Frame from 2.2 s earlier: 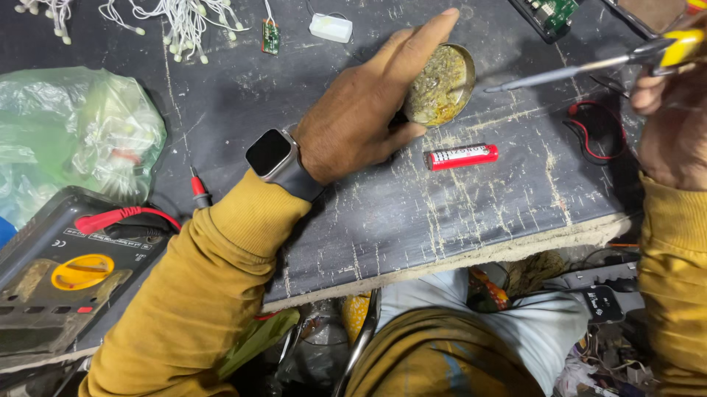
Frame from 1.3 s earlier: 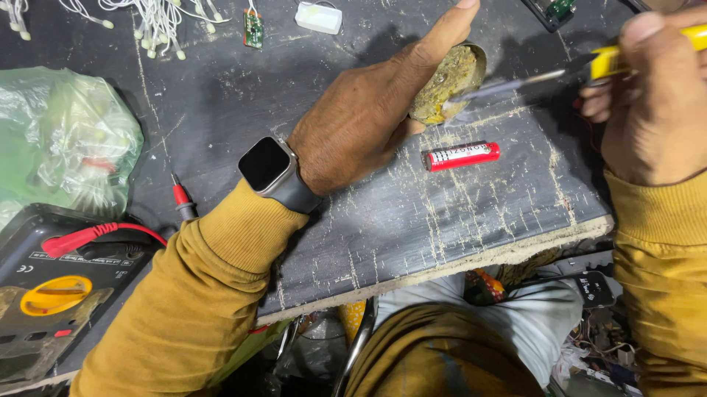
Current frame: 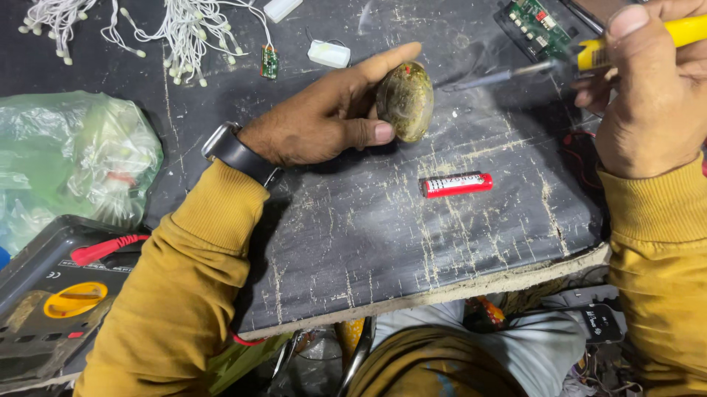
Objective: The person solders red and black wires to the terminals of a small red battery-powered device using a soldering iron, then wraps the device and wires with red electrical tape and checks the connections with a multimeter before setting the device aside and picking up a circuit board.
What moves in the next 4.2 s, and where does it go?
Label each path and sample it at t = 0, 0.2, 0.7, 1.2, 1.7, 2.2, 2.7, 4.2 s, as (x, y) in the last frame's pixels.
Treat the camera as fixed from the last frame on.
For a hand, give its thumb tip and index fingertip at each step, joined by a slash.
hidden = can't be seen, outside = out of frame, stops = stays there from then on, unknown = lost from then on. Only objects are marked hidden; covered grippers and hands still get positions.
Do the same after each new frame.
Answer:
yellow soldering iron: (591, 55) (549, 65) (400, 115) (320, 136) (318, 135) (327, 133) (324, 123) (596, 267)
round tin of flux: (404, 101) (390, 109) (323, 133) (295, 145) (314, 146) (312, 148) (312, 152) (307, 150)
red cylindrical battery: (456, 184) (456, 184) (456, 184) (456, 184) (456, 184) (456, 184) (456, 184) (327, 285)
left hand: (393, 137)/(420, 48) (366, 154)/(395, 66) (273, 188)/(289, 106) (250, 205)/(225, 118) (275, 201)/(226, 97) (272, 203)/(222, 98) (265, 201)/(212, 103) (329, 299)/(317, 270)
right hand: (633, 23)/(626, 48) (587, 45)/(588, 55) (431, 117)/(441, 116) (327, 130)/(344, 138) (321, 131)/(338, 138) (332, 128)/(353, 128) (325, 110)/(342, 124) (615, 287)/(588, 276)

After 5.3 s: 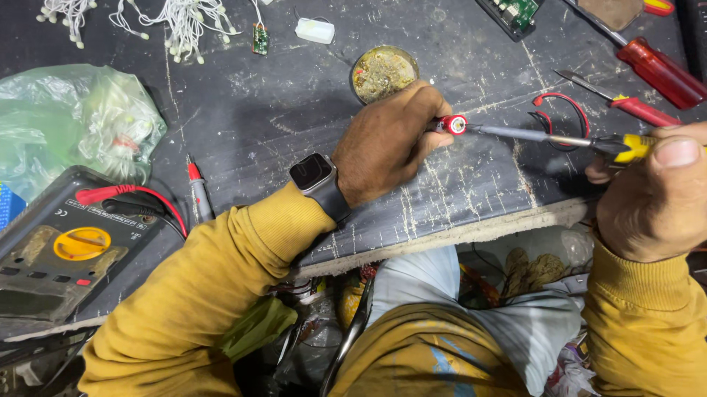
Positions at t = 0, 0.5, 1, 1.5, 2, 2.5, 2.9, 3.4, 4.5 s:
yellow soldering iron: (634, 148) (625, 147) (617, 171) (618, 186) (606, 191) (595, 203) (595, 202) (614, 202) (631, 53)
red and black wire pair: (564, 119) (564, 119) (564, 119) (564, 119) (564, 119) (564, 119) (564, 119) (564, 119) (555, 96)
left hand: (451, 136)/(442, 112) (447, 138)/(439, 114) (446, 138)/(437, 115) (446, 140)/(436, 116) (444, 142)/(434, 118) (443, 142)/(434, 119) (443, 143)/(433, 119) (445, 142)/(433, 119) (467, 148)/(463, 90)
right hand: (675, 157)/(647, 158) (661, 157)/(639, 162) (648, 185)/(642, 173) (623, 207)/(638, 193) (607, 217)/(630, 203) (606, 220)/(628, 207) (611, 223)/(618, 209) (639, 224)/(628, 204) (577, 119)/(625, 63)

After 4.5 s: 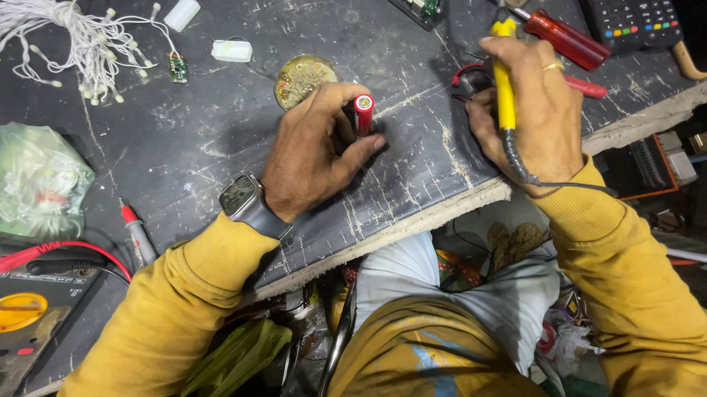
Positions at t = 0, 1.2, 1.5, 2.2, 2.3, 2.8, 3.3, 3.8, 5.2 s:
yellow soldering iron: (504, 33) (544, 50) (525, 61) (517, 101) (496, 117) (416, 15) (407, 37) (445, 98) (511, 137)
red cylindrical battery: (363, 115) (362, 111) (362, 111) (362, 111) (362, 111) (358, 96) (356, 115) (361, 137) (359, 145)
red and black wire pair: (468, 79) (422, 184) (405, 220) (386, 222) (379, 228) (335, 130) (361, 176) (365, 185) (365, 197)
left hand: (384, 143)/(366, 90) (468, 218)/(476, 199) (397, 200)/(414, 182) (390, 179)/(388, 171) (388, 178)/(384, 173) (354, 118)/(344, 119) (357, 141)/(360, 139) (362, 158)/(362, 151) (352, 158)/(347, 162)
right hand: (479, 99)/(497, 43) (471, 170)/(570, 57) (430, 179)/(537, 100) (414, 160)/(500, 148) (407, 156)/(479, 148) (368, 108)/(395, 43) (372, 122)/(396, 56) (391, 151)/(435, 111) (452, 190)/(511, 171)

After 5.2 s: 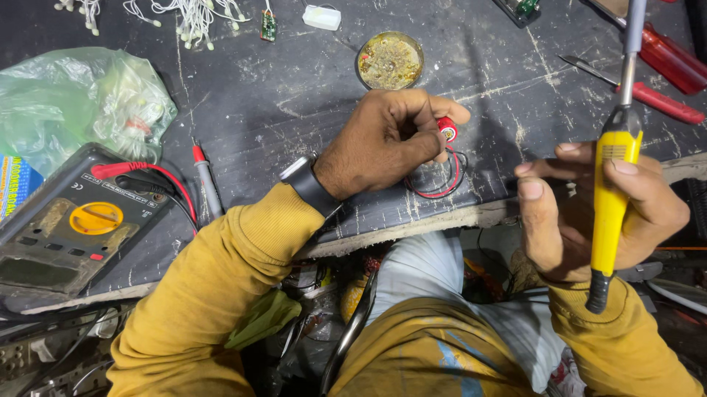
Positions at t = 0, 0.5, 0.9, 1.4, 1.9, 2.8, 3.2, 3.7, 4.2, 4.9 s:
yellow soldering iron: (620, 143) (523, 111) (579, 217) (683, 235) (546, 119) (592, 90) (621, 123) (634, 211) (581, 237) (575, 231)
red cylindrical battery: (446, 129) (450, 131) (442, 118) (454, 135) (452, 137) (450, 139) (450, 143) stops
left hand: (436, 141)/(430, 144) (443, 148)/(433, 149) (439, 133)/(426, 134) (448, 152)/(445, 146) (450, 153)/(435, 157) (446, 155)/(430, 157) (447, 161)/(432, 163) (440, 162)/(432, 162) stops
right hand: (534, 191)/(614, 177) (468, 162)/(520, 143) (504, 274)/(582, 231) (558, 262)/(677, 264) (469, 183)/(545, 145) (514, 154)/(592, 114) (540, 186)/(621, 152) (631, 246)/(641, 205) (585, 250)/(598, 237) (578, 240)/(595, 229)

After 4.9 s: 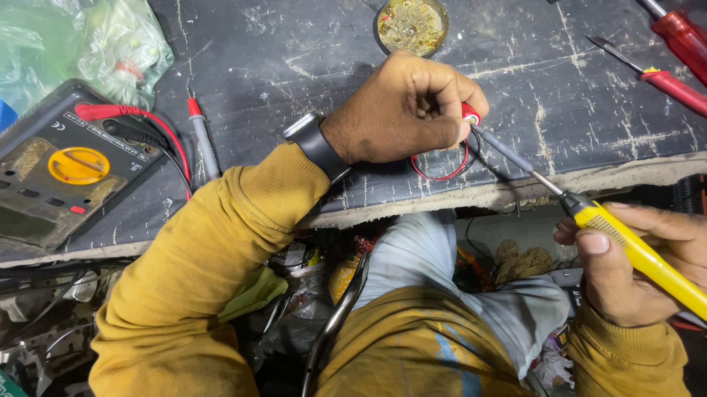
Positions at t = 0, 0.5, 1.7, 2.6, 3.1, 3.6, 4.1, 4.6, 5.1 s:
yellow soldering iron: (591, 216) (589, 214) (583, 222) (575, 221) (632, 222) (641, 173) (575, 80) (583, 23) (596, 36)
red cylindrical battery: (470, 115) (469, 114) (468, 115) (469, 113) (469, 113) (470, 110) (472, 105) (483, 95) (507, 102)
red and black wire pair: (445, 168) (446, 167) (445, 167) (446, 165) (446, 165) (452, 165) (454, 163) (454, 136) (514, 149)
left hand: (459, 133)/(446, 133) (459, 135)/(449, 131) (458, 132)/(446, 131) (457, 130)/(446, 131) (458, 129)/(449, 128) (463, 123)/(446, 123) (464, 115)/(455, 115) (467, 72)/(463, 76) (499, 131)/(483, 104)
right hand: (595, 225)/(612, 215) (594, 223)/(612, 220) (590, 227)/(608, 216) (573, 226)/(587, 221) (628, 246)/(650, 229) (635, 213)/(667, 180) (510, 131)/(577, 76) (499, 105)/(583, 30) (505, 122)/(596, 38)

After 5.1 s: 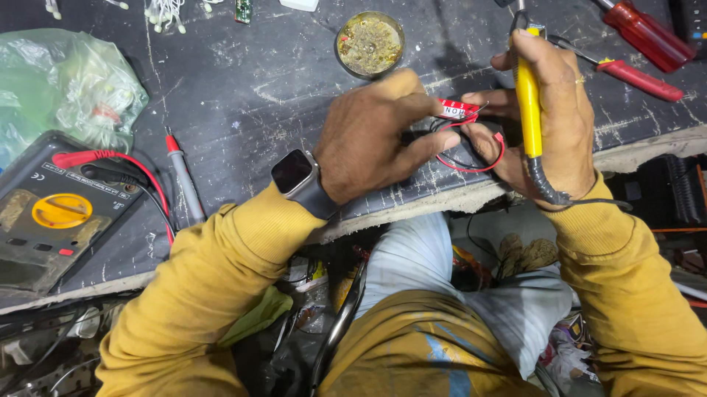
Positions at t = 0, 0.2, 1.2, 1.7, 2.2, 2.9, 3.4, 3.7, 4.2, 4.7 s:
yellow soldering iron: (526, 42) (521, 41) (510, 100) (494, 100) (514, 101) (519, 102) (569, 121) (640, 184) (608, 166) (596, 160)
red and black wire pair: (468, 154) (467, 157) (441, 156) (437, 162) (446, 165) (451, 161) (458, 159) (456, 161) stops
left hand: (451, 139)/(435, 114) (460, 130)/(461, 104) (444, 117)/(450, 102) (441, 116)/(449, 100) (430, 127)/(444, 115) (451, 119)/(448, 111) (451, 129)/(454, 117) (449, 126)/(450, 114) (446, 119)/(444, 118) (448, 119)/(445, 119)
right hand: (459, 129)/(524, 45) (459, 127)/(518, 46) (477, 147)/(514, 95) (460, 139)/(493, 97) (488, 141)/(520, 102) (482, 143)/(524, 99) (521, 163)/(583, 129) (653, 205)/(654, 184) (635, 180)/(633, 172) (615, 170)/(621, 164)

